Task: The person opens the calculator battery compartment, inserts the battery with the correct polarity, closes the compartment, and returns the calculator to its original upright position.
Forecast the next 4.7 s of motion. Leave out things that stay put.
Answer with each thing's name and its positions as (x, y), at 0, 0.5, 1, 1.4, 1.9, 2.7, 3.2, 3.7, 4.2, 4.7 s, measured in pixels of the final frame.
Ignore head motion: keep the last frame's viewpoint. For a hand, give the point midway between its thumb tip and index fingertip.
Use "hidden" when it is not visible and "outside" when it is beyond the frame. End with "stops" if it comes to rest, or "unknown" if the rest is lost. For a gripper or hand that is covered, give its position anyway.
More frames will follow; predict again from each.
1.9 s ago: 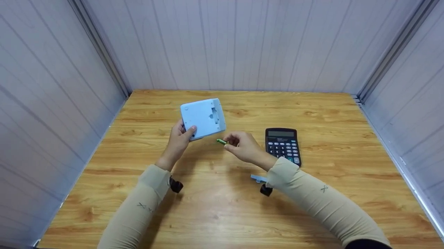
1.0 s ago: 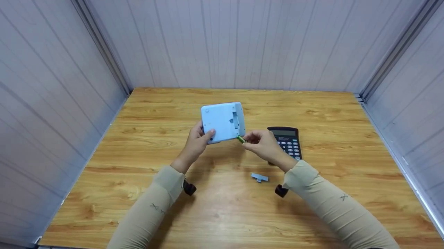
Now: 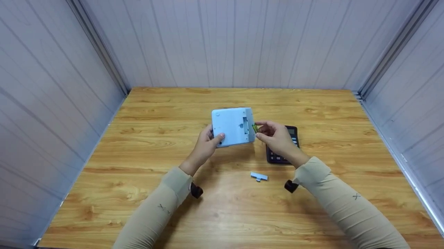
light blue calculator: (233, 127) (237, 129) (241, 130) (242, 132) (244, 132) stops
left hand: (221, 125) (225, 128) (229, 130) (231, 130) stops
right hand: (253, 128) (256, 125) (256, 123) (256, 125) (255, 126) (259, 123) (260, 119) (260, 120) (258, 122) (259, 124)

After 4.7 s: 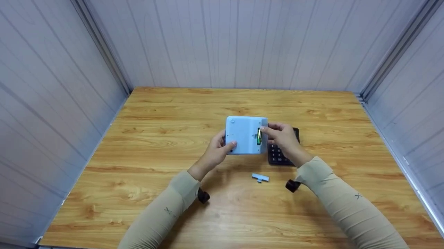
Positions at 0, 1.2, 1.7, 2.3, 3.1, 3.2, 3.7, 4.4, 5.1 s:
right hand: (261, 125) (261, 125) (264, 125) (268, 130) (265, 144) (265, 146) (261, 158) (256, 169) (255, 178)

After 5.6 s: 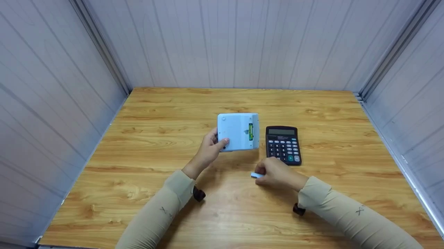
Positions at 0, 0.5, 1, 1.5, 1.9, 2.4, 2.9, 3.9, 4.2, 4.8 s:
light blue battery cover: (257, 176) (257, 177) (257, 169) (257, 158) (257, 152) (257, 141) (257, 135) stops
right hand: (253, 179) (254, 179) (253, 171) (252, 161) (252, 153) (252, 142) (252, 135) (253, 130) stops

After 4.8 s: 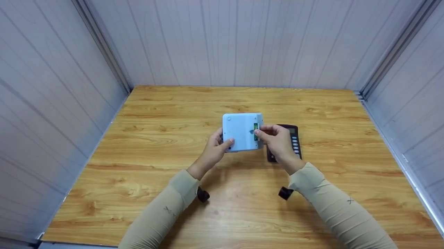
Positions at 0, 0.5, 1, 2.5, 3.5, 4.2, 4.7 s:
left hand: (231, 131) (233, 131) (232, 131) (231, 131) (232, 131) (235, 132) (238, 138)

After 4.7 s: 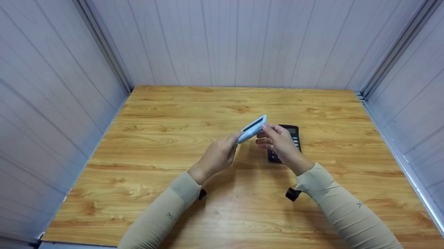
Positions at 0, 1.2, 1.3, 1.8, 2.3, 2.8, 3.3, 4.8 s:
light blue calculator: (250, 130) (249, 136) (249, 135) (248, 134) (247, 134) (244, 136) (240, 137) (238, 141)
left hand: (238, 138) (243, 147) (242, 146) (235, 140) (229, 138) (228, 141) (230, 146) (230, 151)
right hand: (259, 125) (261, 133) (261, 133) (261, 132) (261, 130) (257, 132) (253, 135) (252, 138)

